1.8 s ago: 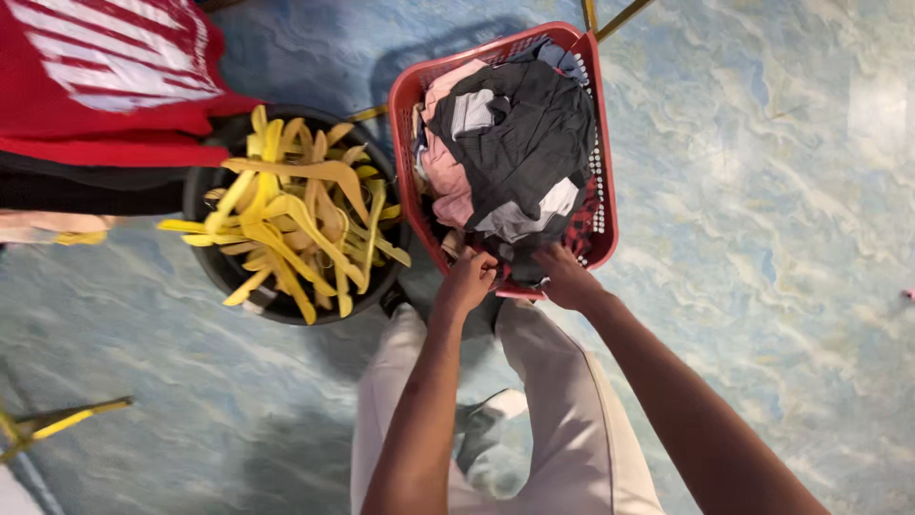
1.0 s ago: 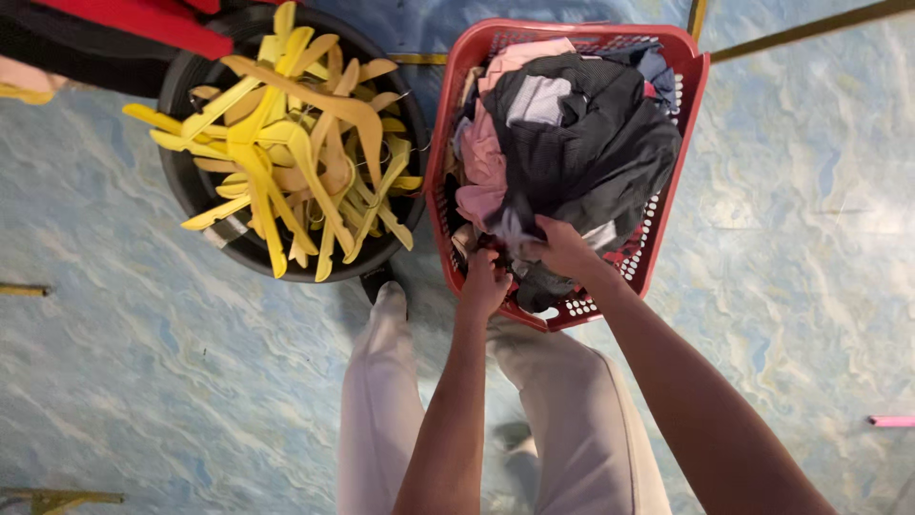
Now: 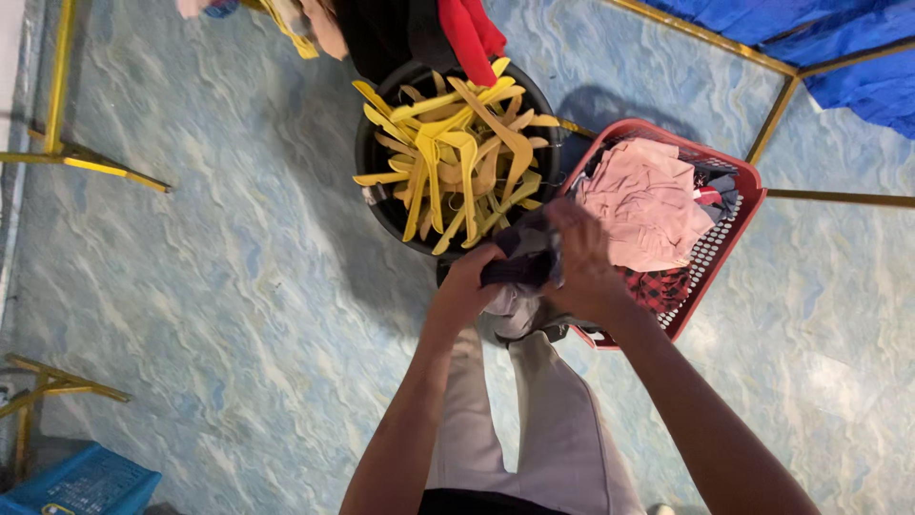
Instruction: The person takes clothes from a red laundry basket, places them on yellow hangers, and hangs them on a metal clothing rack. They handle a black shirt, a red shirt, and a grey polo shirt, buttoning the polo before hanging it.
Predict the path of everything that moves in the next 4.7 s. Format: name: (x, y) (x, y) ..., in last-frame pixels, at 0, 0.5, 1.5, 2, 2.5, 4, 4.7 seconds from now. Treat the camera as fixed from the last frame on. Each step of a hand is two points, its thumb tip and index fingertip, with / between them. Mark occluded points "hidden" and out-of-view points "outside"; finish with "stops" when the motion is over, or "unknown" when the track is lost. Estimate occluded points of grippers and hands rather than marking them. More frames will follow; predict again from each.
dark grey polo shirt: (523, 269) (526, 260) (515, 261) (506, 241) (524, 258) (483, 231) (492, 226)
left hand: (502, 285)/(501, 258) (457, 269)/(430, 222) (531, 284)/(506, 240) (533, 308)/(527, 278) (496, 271)/(503, 253) (428, 237)/(425, 219) (396, 200)/(405, 191)
right hand: (545, 285)/(556, 210) (512, 244)/(506, 229) (539, 276)/(530, 257) (535, 301)/(562, 281) (552, 309)/(551, 294) (504, 257)/(514, 243) (520, 232)/(537, 218)

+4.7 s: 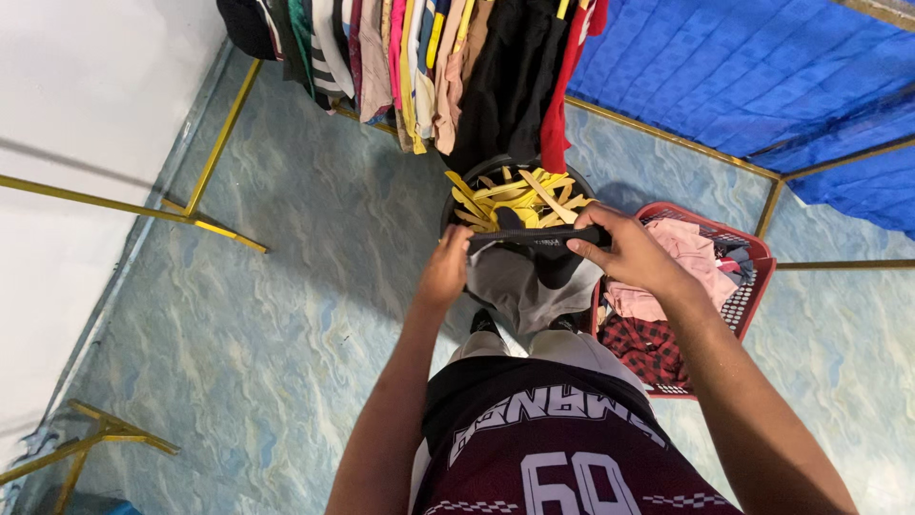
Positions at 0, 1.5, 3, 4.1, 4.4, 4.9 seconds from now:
dark grey polo shirt: (526, 272) (535, 289) (518, 295) (485, 265) (496, 262) (516, 261)
tan-yellow wooden hanger: (558, 209) (558, 209) (511, 272) (516, 232) (521, 235) (548, 231)
left hand: (465, 240)/(470, 234) (524, 294)/(514, 290) (502, 286)/(504, 284) (496, 288)/(479, 262) (489, 270)/(485, 250) (486, 247)/(481, 239)
right hand: (570, 246)/(579, 237) (570, 293)/(562, 290) (540, 259)/(536, 258) (504, 263)/(520, 232) (516, 263)/(517, 230) (547, 252)/(541, 230)

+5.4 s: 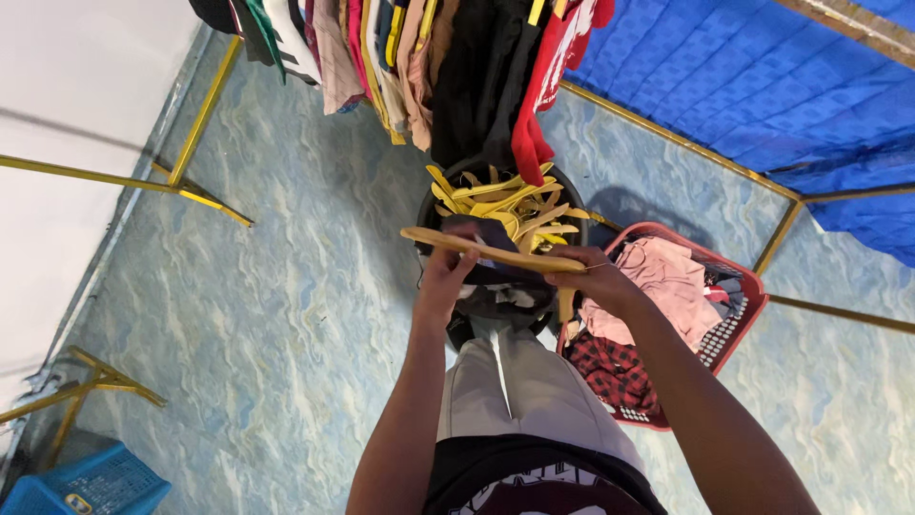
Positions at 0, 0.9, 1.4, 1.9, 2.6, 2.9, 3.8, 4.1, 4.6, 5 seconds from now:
dark grey polo shirt: (497, 283) (490, 271) (479, 257) (444, 234) (445, 241) (445, 254) (462, 261) (471, 252) (445, 236) (445, 246)
tan-yellow wooden hanger: (546, 263) (512, 251) (501, 260) (510, 252) (533, 253) (536, 253) (533, 249) (532, 252) (528, 255) (516, 260)
left hand: (472, 250)/(469, 239) (467, 247)/(461, 229) (468, 250)/(464, 248) (488, 288)/(485, 270) (462, 270)/(460, 254) (386, 244)/(391, 236) (471, 271)/(475, 237) (486, 274)/(486, 239) (508, 270)/(500, 231) (490, 274)/(495, 236)
right hand: (548, 280)/(545, 260) (525, 259)/(524, 247) (515, 268)/(521, 262) (506, 256)/(511, 216) (500, 265)/(495, 240) (503, 271)/(503, 245) (519, 269)/(542, 245) (529, 270)/(542, 241) (517, 276)/(515, 239) (539, 257)/(522, 249)

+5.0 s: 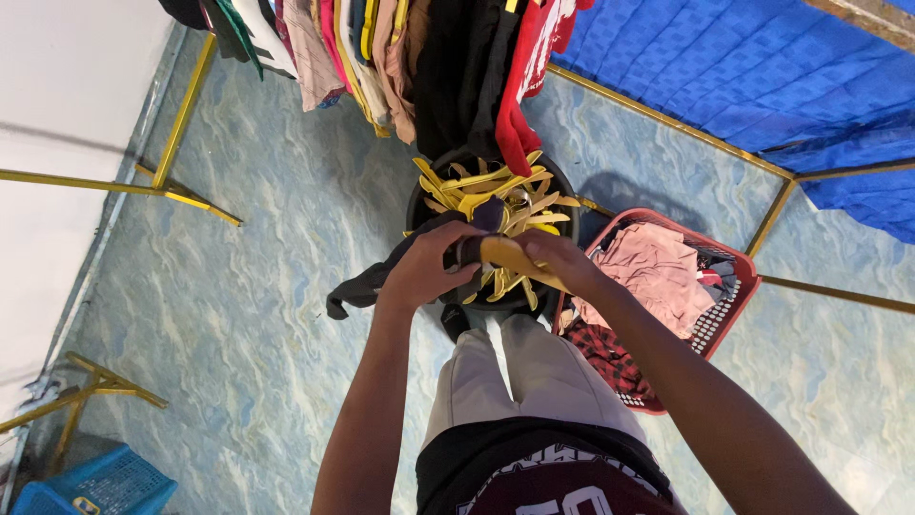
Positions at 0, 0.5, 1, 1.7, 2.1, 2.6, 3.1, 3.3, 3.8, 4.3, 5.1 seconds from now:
dark grey polo shirt: (429, 243) (457, 237) (460, 233) (446, 243) (442, 247) (432, 246) (451, 248) (458, 251) (486, 242) (459, 249) (466, 257)
tan-yellow wooden hanger: (503, 253) (484, 259) (451, 249) (474, 242) (470, 243) (453, 239) (429, 227) (433, 226) (455, 224) (465, 233) (453, 233)
left hand: (476, 269)/(479, 231) (458, 275)/(457, 241) (429, 264)/(420, 234) (430, 265)/(437, 240) (428, 255)/(434, 226) (403, 246)/(414, 225) (376, 233)/(389, 210) (379, 235)/(391, 211) (414, 236)/(421, 215) (419, 251)/(428, 222) (415, 253)/(412, 220)
right hand: (526, 250)/(509, 243) (532, 242)/(519, 224) (497, 269)/(500, 230) (473, 262)/(475, 242) (465, 261)/(464, 243) (530, 244)/(523, 223) (502, 267)/(506, 235) (530, 247)/(525, 228) (485, 296)/(499, 279) (498, 253)/(513, 232) (495, 257)/(481, 228)

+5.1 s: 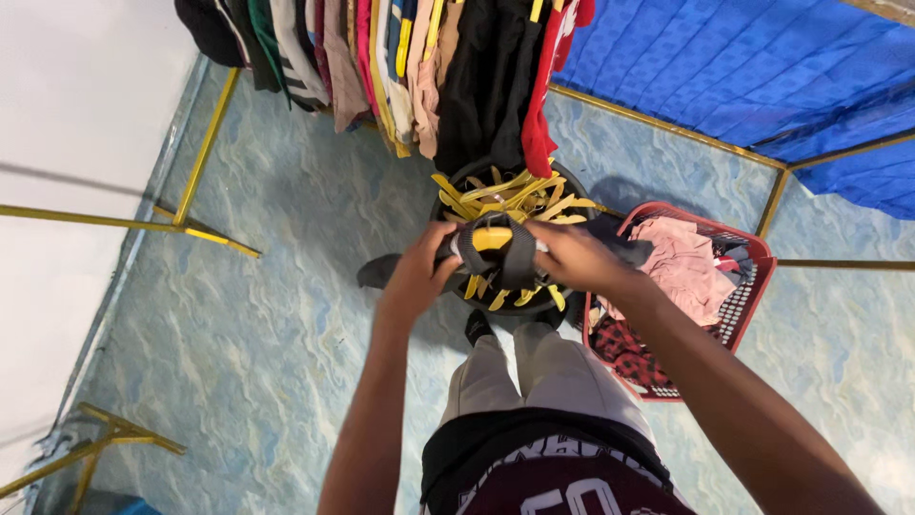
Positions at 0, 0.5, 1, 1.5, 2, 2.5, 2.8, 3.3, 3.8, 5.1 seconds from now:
dark grey polo shirt: (508, 257) (512, 265) (532, 266) (619, 252) (673, 198) (657, 157) (649, 150) (633, 129) (636, 122) (656, 160)
tan-yellow wooden hanger: (492, 237) (498, 235) (525, 227) (591, 219) (680, 154) (686, 100) (668, 97) (696, 56) (705, 45) (674, 89)
left hand: (459, 257)/(455, 227) (431, 275)/(432, 235) (500, 254)/(496, 209) (572, 232)/(569, 185) (649, 164)/(637, 125) (667, 108)/(654, 78) (668, 115)/(674, 82) (728, 32)/(751, 2) (658, 77)/(661, 71) (611, 138)/(603, 123)
right hand: (535, 256)/(520, 229) (548, 261)/(536, 236) (559, 256)/(543, 221) (646, 268)/(647, 219) (712, 221)/(730, 205) (696, 153)/(713, 141) (672, 154)/(686, 140) (640, 146)/(653, 140) (648, 146)/(659, 136) (637, 171)/(654, 165)

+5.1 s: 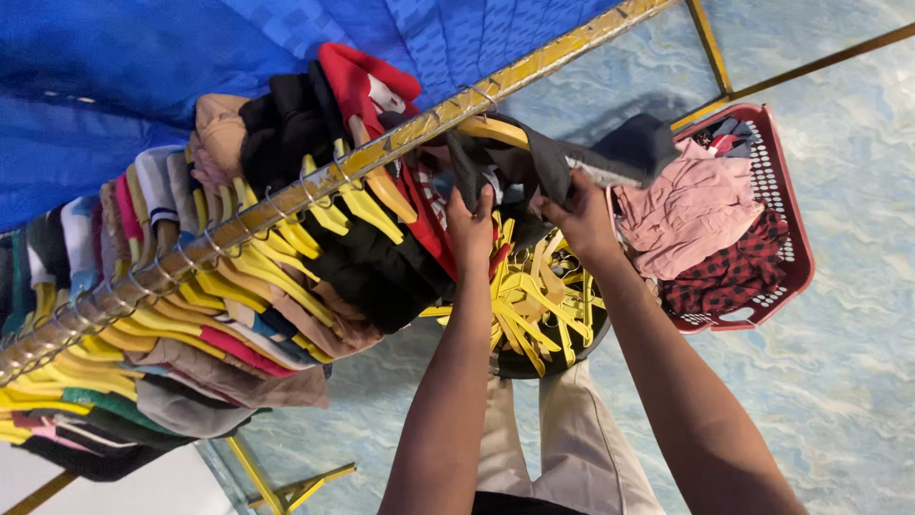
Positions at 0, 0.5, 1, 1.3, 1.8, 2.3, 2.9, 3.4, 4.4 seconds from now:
dark grey polo shirt: (543, 169) (532, 200) (539, 204) (534, 211) (545, 208) (541, 198) stops
tan-yellow wooden hanger: (493, 130) (484, 146) (493, 150) (495, 160) (495, 148) stops
left hand: (489, 187)/(471, 174) (494, 227)/(481, 220) (484, 242)/(473, 236) (475, 249)/(472, 239) (495, 239)/(490, 241) (491, 238)/(485, 242) (496, 243)/(491, 236) (484, 238)/(485, 226) (493, 244)/(489, 240)
right hand: (536, 203)/(545, 181) (533, 247)/(537, 260) (538, 256)/(548, 248) (541, 257)/(548, 260) (507, 249)/(517, 250) (503, 246)/(511, 248) (508, 249)/(510, 240) (511, 263)/(499, 239) (503, 248)/(514, 242)

